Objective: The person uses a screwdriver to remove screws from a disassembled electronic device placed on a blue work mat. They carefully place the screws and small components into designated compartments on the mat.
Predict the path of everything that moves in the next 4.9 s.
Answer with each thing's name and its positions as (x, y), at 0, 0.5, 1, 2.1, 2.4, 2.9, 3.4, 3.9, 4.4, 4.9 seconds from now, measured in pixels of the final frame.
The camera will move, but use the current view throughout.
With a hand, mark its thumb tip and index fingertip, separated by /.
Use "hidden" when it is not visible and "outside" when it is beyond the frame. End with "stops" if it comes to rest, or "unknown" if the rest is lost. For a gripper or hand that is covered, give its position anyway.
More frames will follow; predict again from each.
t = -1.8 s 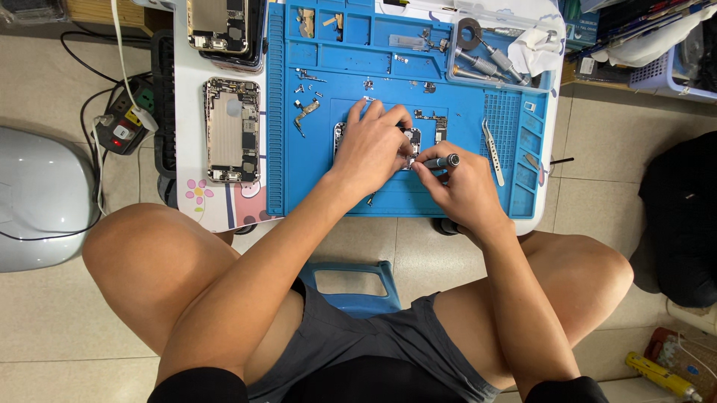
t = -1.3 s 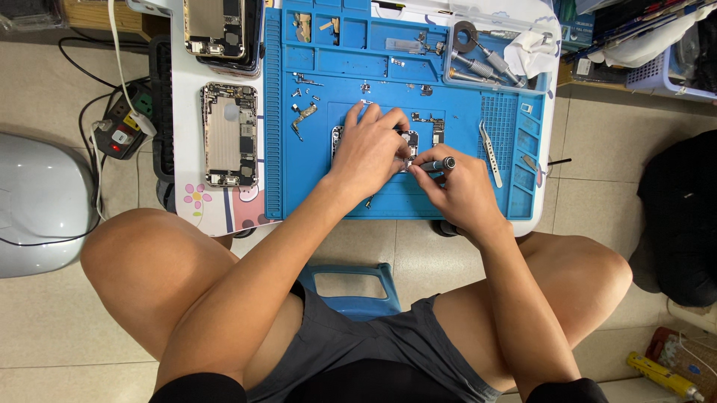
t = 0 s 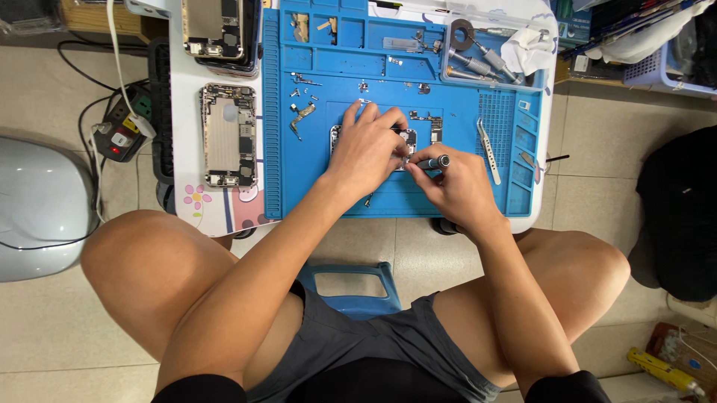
precision screwdriver: (428, 163) (429, 168) (430, 155) (430, 164) (432, 165) (432, 167) (423, 174) (425, 180) (422, 165) hidden
right hand: (413, 165)/(413, 163) (409, 165)/(412, 165) (412, 163)/(428, 125) (418, 162)/(422, 157) (420, 160)/(425, 156) (421, 160)/(426, 159) (421, 171)/(427, 177) (419, 175)/(427, 177) (421, 160)/(431, 166) (411, 150)/(421, 162)

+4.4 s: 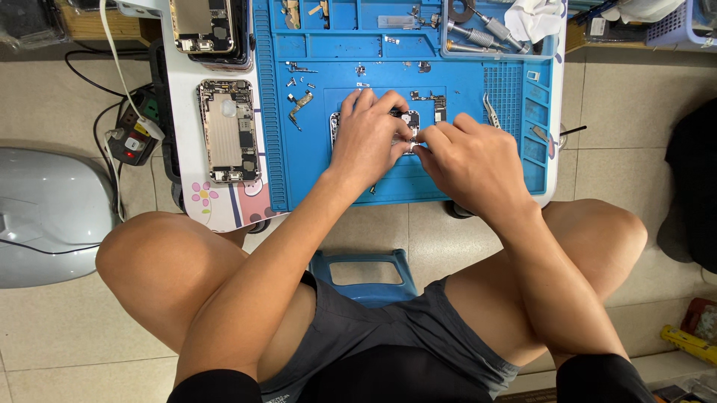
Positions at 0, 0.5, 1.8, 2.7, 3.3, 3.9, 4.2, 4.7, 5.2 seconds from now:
precision screwdriver: (427, 148) hidden hidden hidden (426, 138) (450, 147) (459, 145) stops
left hand: (406, 149)/(407, 140) (404, 151)/(403, 139) (400, 147)/(402, 140) (393, 150)/(400, 141) (358, 160)/(369, 133) (375, 160)/(392, 125) (389, 165)/(393, 133) (376, 153)/(372, 141) (377, 151)/(376, 144)
right hand: (425, 142)/(436, 147) (415, 133)/(426, 144) (417, 131)/(427, 144) (419, 130)/(430, 147) (425, 137)/(429, 137) (453, 143)/(444, 142) (452, 137)/(452, 136) (449, 140)/(444, 135) (446, 138)/(443, 137)

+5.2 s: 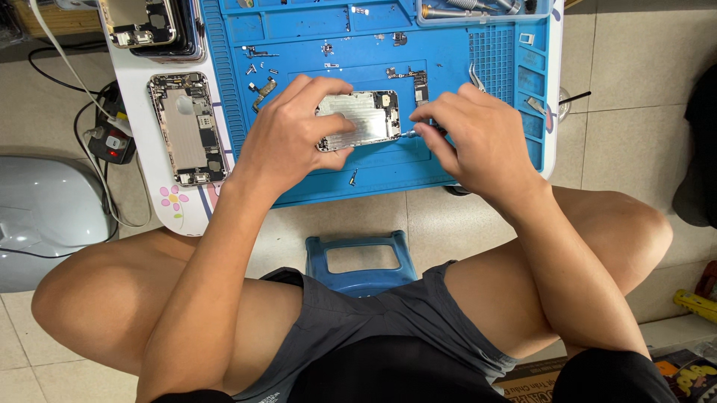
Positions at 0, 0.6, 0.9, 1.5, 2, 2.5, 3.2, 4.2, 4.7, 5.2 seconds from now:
precision screwdriver: (432, 131) (431, 128) (435, 127) (439, 107) (431, 108) (413, 117) (398, 105) (426, 123) (419, 129) (417, 126)
left hand: (346, 141)/(345, 132) (341, 141)/(343, 133) (335, 144)/(337, 131) (353, 142)/(350, 130) (376, 140)/(373, 130) (391, 128)/(379, 98) (396, 122)/(391, 87) (384, 127)/(386, 93) stops
right hand: (421, 122)/(416, 120) (417, 120)/(414, 115) (423, 120)/(421, 113) (423, 102)/(426, 103) (413, 92)/(418, 110) (392, 128)/(404, 128) (393, 128)/(412, 132) (414, 104)/(410, 122) (415, 118)/(414, 130) (407, 121)/(408, 129)

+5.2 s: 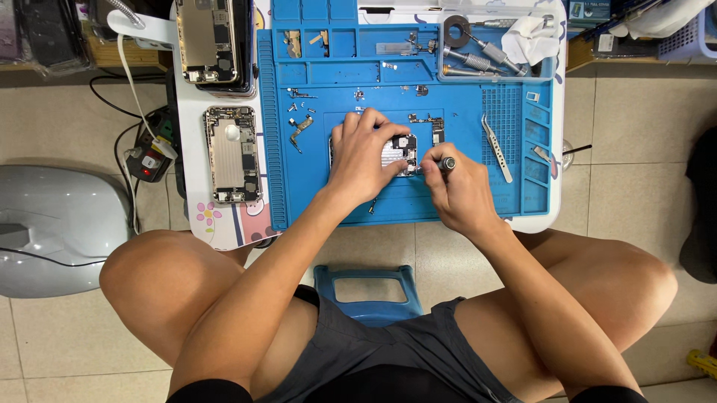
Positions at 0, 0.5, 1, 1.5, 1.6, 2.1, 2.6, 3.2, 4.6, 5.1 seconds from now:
precision screwdriver: (435, 166) (434, 167) (426, 168) (426, 160) (427, 161) (425, 168) (420, 164) (424, 171) (435, 170) (431, 171)
right hand: (426, 161)/(426, 168) (423, 158)/(424, 166) (417, 162)/(420, 167) (417, 153)/(422, 163) (419, 156)/(423, 164) (413, 164)/(423, 155) (414, 161)/(415, 158) (421, 165)/(415, 159) (424, 172)/(423, 158) (420, 179)/(423, 162)

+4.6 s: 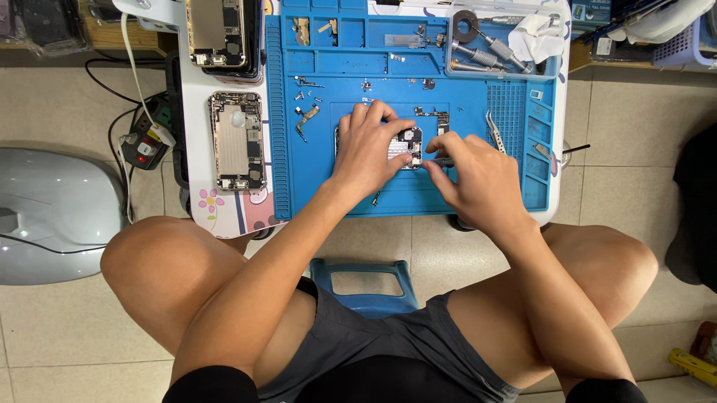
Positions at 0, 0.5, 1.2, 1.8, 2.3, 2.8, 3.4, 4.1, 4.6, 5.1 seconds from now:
right hand: (433, 164)/(433, 150) (428, 171)/(432, 154) (433, 172)/(433, 159) (432, 171)/(436, 160) (431, 168)/(436, 158) (427, 163)/(428, 153) (429, 167)/(429, 160) (425, 174)/(425, 163) (429, 169)/(433, 157) (430, 169)/(433, 158)

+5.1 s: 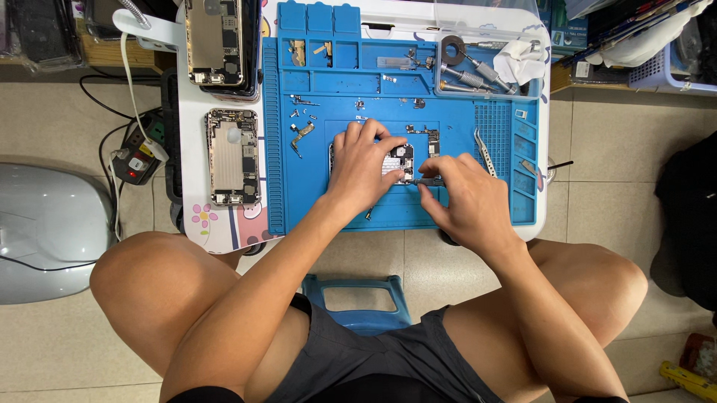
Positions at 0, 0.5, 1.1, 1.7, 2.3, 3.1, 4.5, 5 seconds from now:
precision screwdriver: (431, 181) (431, 181) (429, 181) (427, 183) (430, 184) (435, 192) (440, 168) (437, 167)
right hand: (422, 184)/(425, 173) (421, 183)/(423, 173) (419, 181)/(419, 172) (419, 182)/(419, 174) (420, 184)/(422, 174) (426, 188)/(430, 181) (429, 162)/(435, 160) (426, 162)/(431, 160)

